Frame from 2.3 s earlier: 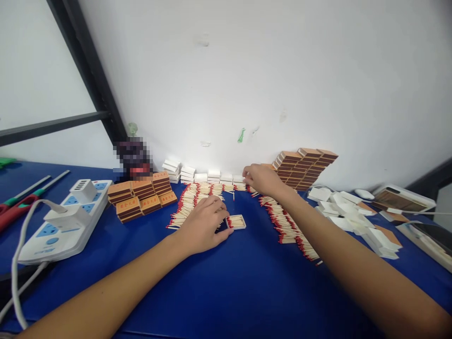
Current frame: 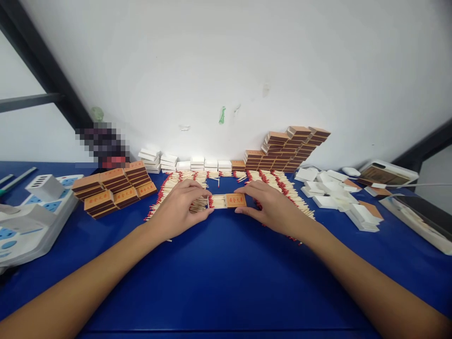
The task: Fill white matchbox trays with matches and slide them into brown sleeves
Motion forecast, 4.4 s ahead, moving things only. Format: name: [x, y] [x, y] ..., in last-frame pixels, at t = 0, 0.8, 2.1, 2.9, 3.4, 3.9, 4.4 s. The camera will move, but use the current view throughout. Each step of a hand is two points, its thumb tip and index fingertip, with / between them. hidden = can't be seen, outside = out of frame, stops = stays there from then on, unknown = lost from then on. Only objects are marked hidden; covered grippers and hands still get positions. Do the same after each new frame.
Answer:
brown matchbox sleeve: [235, 200] [238, 198] [226, 206] [127, 193] hidden hidden hidden
left hand: [212, 208]/[213, 196] [214, 205]/[215, 194] [222, 222]/[220, 205] [140, 193]/[130, 185] [154, 189]/[155, 185] [173, 181]/[176, 175] [194, 198]/[198, 197]
right hand: [237, 209]/[234, 195] [238, 208]/[235, 193] [231, 218]/[223, 188] [236, 211]/[228, 190] [238, 209]/[228, 194] [241, 204]/[233, 202] [234, 168]/[234, 172]

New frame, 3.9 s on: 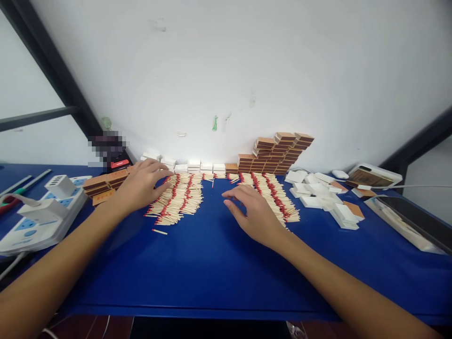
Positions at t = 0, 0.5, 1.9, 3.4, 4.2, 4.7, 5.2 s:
white matchbox tray: [219, 167] [219, 167] [219, 167] [221, 202] [209, 219] [209, 272] [210, 279]
left hand: [170, 182]/[174, 176] [188, 196]/[192, 196] [174, 181]/[177, 174] [214, 208]/[216, 195] [204, 229]/[201, 217] [206, 284]/[208, 264] [205, 288]/[212, 270]
right hand: [227, 201]/[221, 199] [226, 171]/[227, 174] [182, 219]/[188, 219] [229, 195]/[231, 198] [211, 213]/[212, 218] [173, 230]/[177, 227] [173, 227]/[178, 226]

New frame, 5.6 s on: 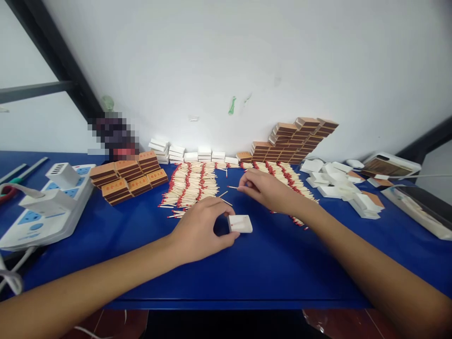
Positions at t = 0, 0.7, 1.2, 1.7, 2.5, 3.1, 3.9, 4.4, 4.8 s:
white matchbox tray: [240, 224] [212, 173] [220, 187] [221, 190] [214, 186] stops
red-tipped match: [234, 187] [231, 194] [227, 201] [234, 189] hidden hidden hidden hidden hidden
left hand: [235, 233]/[234, 220] [209, 181]/[204, 170] [218, 194]/[216, 183] [219, 197]/[218, 185] [213, 191]/[211, 181] stops
right hand: [240, 188]/[243, 191] [235, 194]/[239, 199] [233, 200]/[235, 204] [240, 187]/[241, 192] [237, 192]/[238, 198] [234, 192]/[235, 195] [231, 194]/[234, 199] [230, 187]/[232, 190] [233, 192]/[230, 190]

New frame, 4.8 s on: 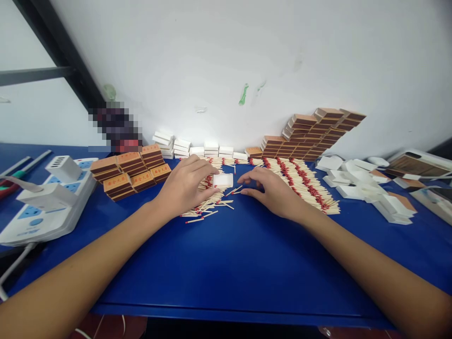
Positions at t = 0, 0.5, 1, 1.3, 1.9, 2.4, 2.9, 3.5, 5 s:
white matchbox tray: [223, 180] [223, 180] [222, 181] [222, 182] [223, 182] [220, 177] [220, 177] [221, 179] [229, 188]
red-tipped match: [238, 191] [238, 191] [237, 192] [237, 193] [244, 201] hidden hidden hidden hidden
left hand: [219, 187]/[218, 175] [219, 189]/[218, 175] [219, 188]/[218, 176] [219, 189]/[217, 176] [221, 190]/[218, 178] [217, 185]/[215, 173] [217, 185]/[214, 174] [217, 186]/[215, 175] [230, 197]/[227, 185]
right hand: [242, 189]/[239, 187] [242, 190]/[244, 192] [246, 190]/[248, 194] [245, 190]/[246, 195] [248, 186]/[248, 189] [240, 190]/[242, 195] [242, 182]/[244, 187] [243, 187]/[243, 192] [237, 185]/[236, 190]

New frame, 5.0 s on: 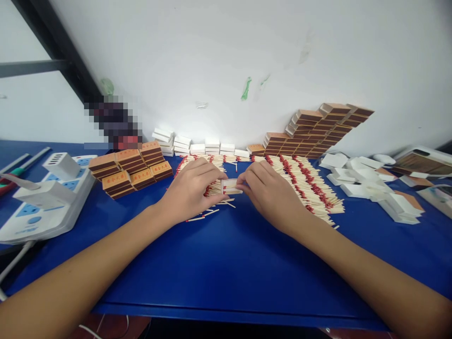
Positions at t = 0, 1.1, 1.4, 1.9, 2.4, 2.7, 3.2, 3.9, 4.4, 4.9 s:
white matchbox tray: [231, 186] [224, 178] [225, 179] [233, 188] [228, 181] [224, 174] [223, 174] [223, 174] [228, 183] [233, 188]
red-tipped match: hidden [236, 196] [236, 200] [235, 185] hidden hidden hidden hidden hidden hidden
red-tipped match: hidden hidden [237, 195] [237, 195] [237, 195] [235, 198] [223, 206] [223, 205] [236, 187] hidden
left hand: [231, 196]/[229, 183] [221, 187]/[219, 173] [222, 187]/[219, 174] [229, 198]/[229, 184] [226, 193]/[223, 176] [223, 183]/[218, 170] [221, 184]/[218, 170] [222, 183]/[218, 171] [226, 193]/[224, 178] [231, 197]/[229, 182]
right hand: [239, 184]/[238, 189] [244, 196]/[247, 199] [244, 197]/[246, 202] [245, 183]/[245, 186] [245, 185]/[245, 187] [245, 194]/[246, 200] [229, 204]/[232, 204] [231, 205]/[233, 205] [246, 185]/[247, 189] [242, 184]/[239, 186]

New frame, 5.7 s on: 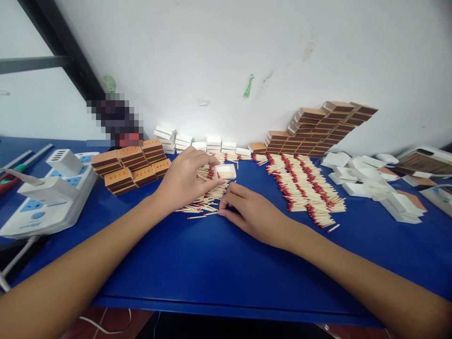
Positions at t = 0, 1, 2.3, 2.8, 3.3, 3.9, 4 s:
white matchbox tray: [225, 171] [224, 172] [230, 180] [228, 174] [223, 169] stops
red-tipped match: [210, 215] [203, 223] [232, 181] hidden hidden hidden hidden
left hand: [223, 180]/[220, 167] [223, 180]/[219, 167] [228, 189]/[225, 175] [227, 184]/[222, 170] [222, 177]/[216, 165] stops
right hand: [222, 210]/[222, 213] [212, 220]/[214, 221] [238, 180]/[239, 182] [247, 172]/[241, 173] [241, 188]/[241, 194] [217, 212]/[217, 214] [216, 213]/[216, 210]

